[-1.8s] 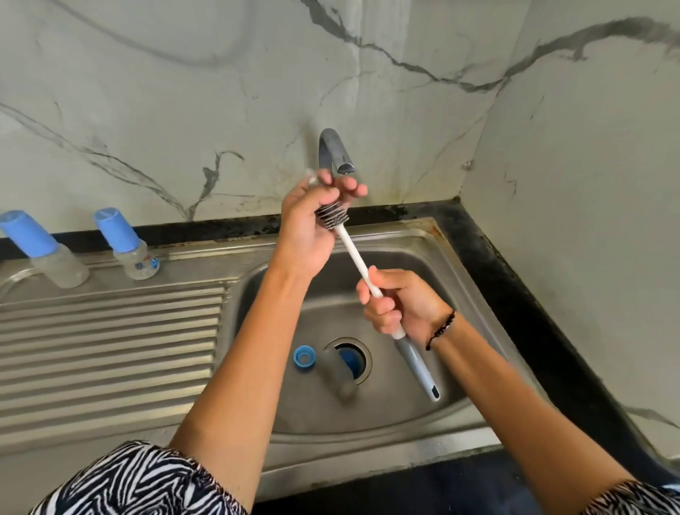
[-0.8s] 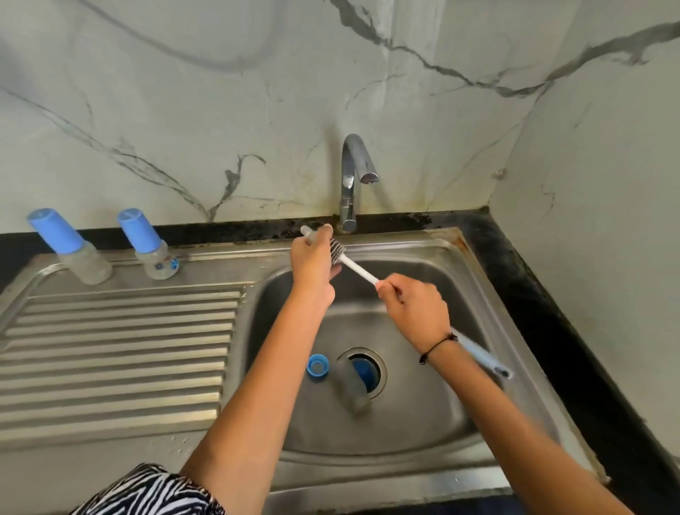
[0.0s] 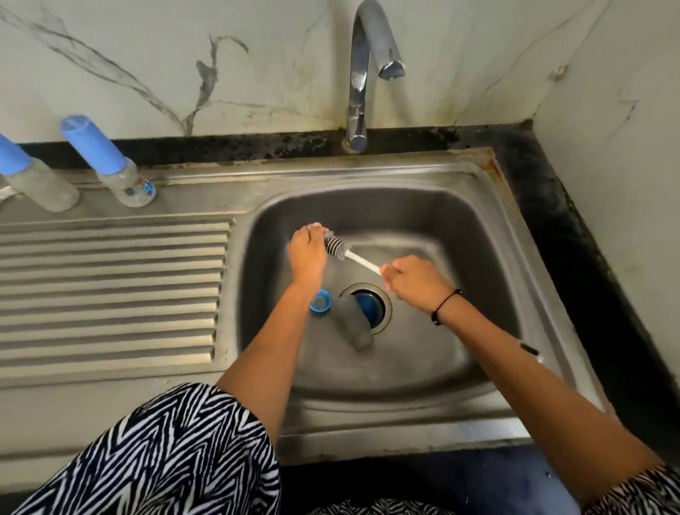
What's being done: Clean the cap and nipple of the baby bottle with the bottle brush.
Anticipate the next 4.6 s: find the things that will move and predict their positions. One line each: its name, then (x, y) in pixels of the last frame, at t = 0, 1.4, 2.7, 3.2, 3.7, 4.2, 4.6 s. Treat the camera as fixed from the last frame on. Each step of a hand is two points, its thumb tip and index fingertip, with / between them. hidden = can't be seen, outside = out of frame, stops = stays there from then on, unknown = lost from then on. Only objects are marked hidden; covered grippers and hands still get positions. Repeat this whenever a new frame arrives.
white and grey bottle brush: (427, 297) (452, 310) (431, 300) (438, 301) (429, 306) (447, 319) (444, 350)
dark blue bottle cap: (369, 308) hidden (304, 254) (300, 259) (287, 265) (312, 272) (304, 287)
left hand: (314, 226)/(331, 233) (370, 296)/(368, 291) (304, 233)/(302, 231) (289, 235)/(305, 231) (269, 230)/(286, 227) (289, 237)/(308, 238) (296, 241)/(306, 233)
right hand: (387, 266)/(388, 289) (418, 276)/(424, 287) (372, 271)/(377, 273) (375, 276)/(380, 272) (359, 278)/(371, 274) (375, 292)/(387, 287) (378, 317)/(390, 316)

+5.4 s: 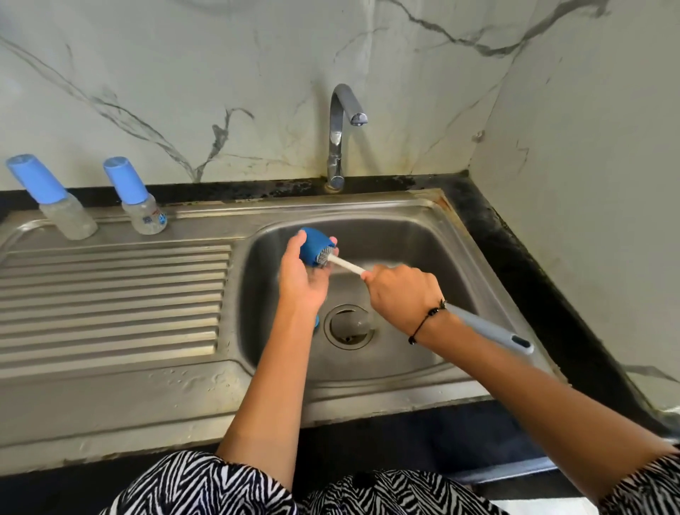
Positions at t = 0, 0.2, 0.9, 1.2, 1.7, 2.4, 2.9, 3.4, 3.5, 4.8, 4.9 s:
white and grey bottle brush: (416, 298) (406, 310) (424, 303) (425, 304) (413, 314) (434, 306) (436, 308) (412, 311) (410, 315) (483, 282) (506, 279)
dark blue bottle cap: (314, 246) (296, 259) (318, 267) (314, 268) (308, 270) (318, 280) (300, 281) (341, 347) (342, 356) (352, 344) (352, 344)
left hand: (306, 233)/(312, 234) (292, 236)/(297, 238) (308, 244)/(315, 251) (312, 246)/(312, 248) (304, 250)/(306, 255) (316, 261)/(316, 267) (304, 262)/(303, 277) (346, 334)/(315, 326) (348, 340)/(320, 326) (409, 269)/(398, 264) (432, 262)/(421, 255)
right hand: (366, 267)/(375, 272) (352, 290)/(366, 290) (371, 280)/(375, 283) (362, 280)/(372, 286) (356, 293)/(367, 295) (375, 288)/(377, 291) (385, 286)/(392, 288) (375, 289)/(378, 294) (372, 290)/(376, 294) (460, 265)/(461, 247) (487, 259)/(486, 240)

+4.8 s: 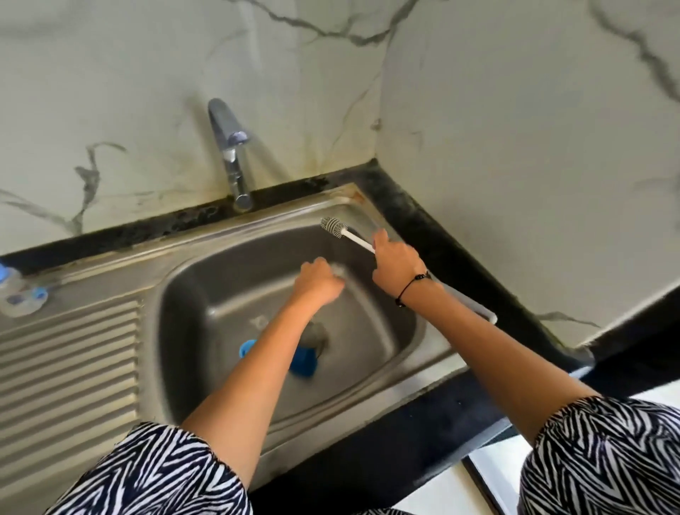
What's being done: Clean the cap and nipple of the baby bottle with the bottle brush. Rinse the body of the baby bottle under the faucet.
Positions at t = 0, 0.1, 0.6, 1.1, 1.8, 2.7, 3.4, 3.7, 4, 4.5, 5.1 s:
white and grey bottle brush: (408, 270) (429, 261) (469, 252) (460, 247) (449, 239) stops
translucent baby bottle body: (313, 338) (313, 338) (313, 338) (313, 338) (313, 338) (313, 338) (313, 338) (307, 342) (301, 321) (258, 217) (268, 236)
chrome faucet lever: (238, 185) (238, 185) (238, 185) (238, 185) (238, 185) (230, 193) (226, 204) stops
left hand: (336, 277)/(325, 273) (355, 265)/(345, 259) (408, 230)/(412, 223) (412, 226)/(418, 222) (328, 230)/(336, 224) (234, 239)/(245, 237) (271, 309)/(279, 309) (278, 319)/(284, 319) (280, 311)/(286, 306) (236, 189)/(247, 200) (243, 205)/(267, 207)
right hand: (381, 262)/(378, 244) (404, 250)/(399, 231) (459, 259)/(449, 242) (448, 277)/(447, 264) (363, 223)/(361, 210) (246, 225)/(218, 187) (291, 322)/(299, 322) (304, 344)/(297, 327) (295, 324)/(288, 307) (232, 180)/(229, 186) (236, 185)/(240, 205)

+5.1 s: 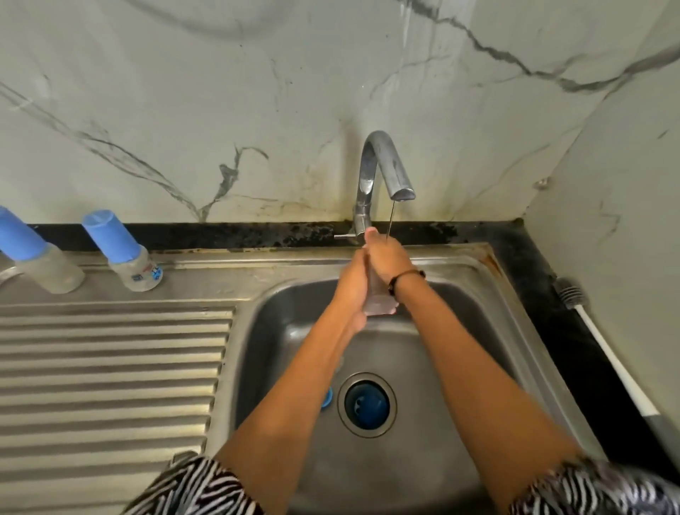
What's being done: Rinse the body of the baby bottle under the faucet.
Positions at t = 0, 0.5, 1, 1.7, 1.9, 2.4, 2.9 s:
translucent baby bottle body: (378, 285) (370, 261) (385, 281) (390, 269) (383, 272) (400, 270) (371, 253)
left hand: (368, 248)/(391, 257) (358, 239)/(375, 251) (372, 240)/(391, 247) (366, 236)/(379, 245) (377, 232)/(392, 238) (387, 237)/(410, 247) (373, 233)/(386, 246)
right hand: (367, 226)/(362, 244) (352, 279)/(368, 249) (371, 232)/(370, 239) (358, 229)/(363, 242) (355, 208)/(355, 232) (385, 207)/(374, 239) (356, 258)/(372, 239)

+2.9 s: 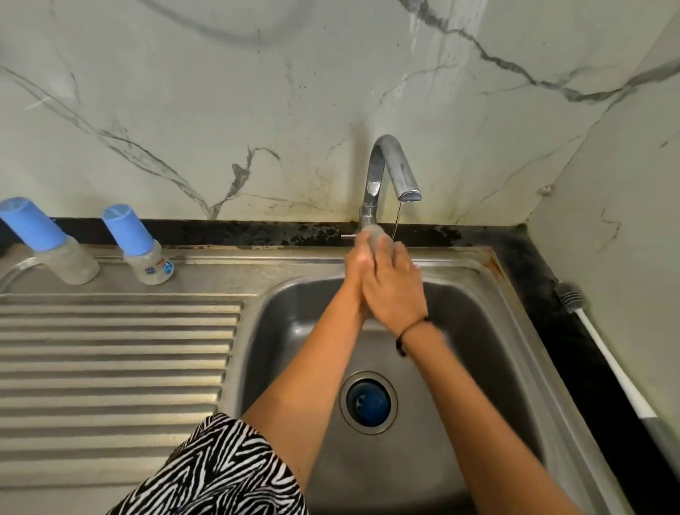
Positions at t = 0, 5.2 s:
translucent baby bottle body: (376, 253) (383, 235)
right hand: (362, 256)/(378, 238) (412, 245)/(401, 276)

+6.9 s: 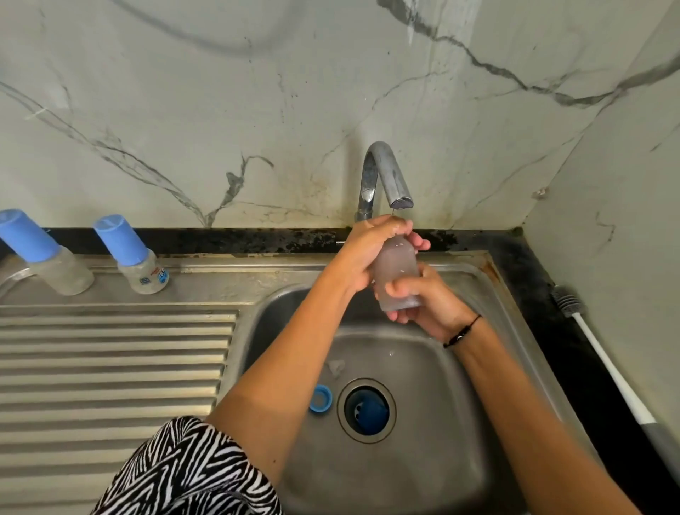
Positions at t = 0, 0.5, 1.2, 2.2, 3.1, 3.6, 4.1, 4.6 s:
translucent baby bottle body: (396, 272) (397, 270) (386, 273) (381, 255) (383, 254) (377, 262) (370, 293) (376, 292)
left hand: (413, 227)/(413, 233) (404, 229)/(404, 246) (363, 216)/(397, 236) (343, 276)/(358, 281) (341, 278)/(349, 280) (340, 283)/(348, 286) stops
right hand: (385, 292)/(373, 283) (378, 282)/(406, 246) (371, 255)/(383, 241) (372, 259)/(386, 235) (367, 256)/(382, 239) (367, 265)/(378, 245) (364, 276)/(377, 264) (372, 278)/(379, 263)

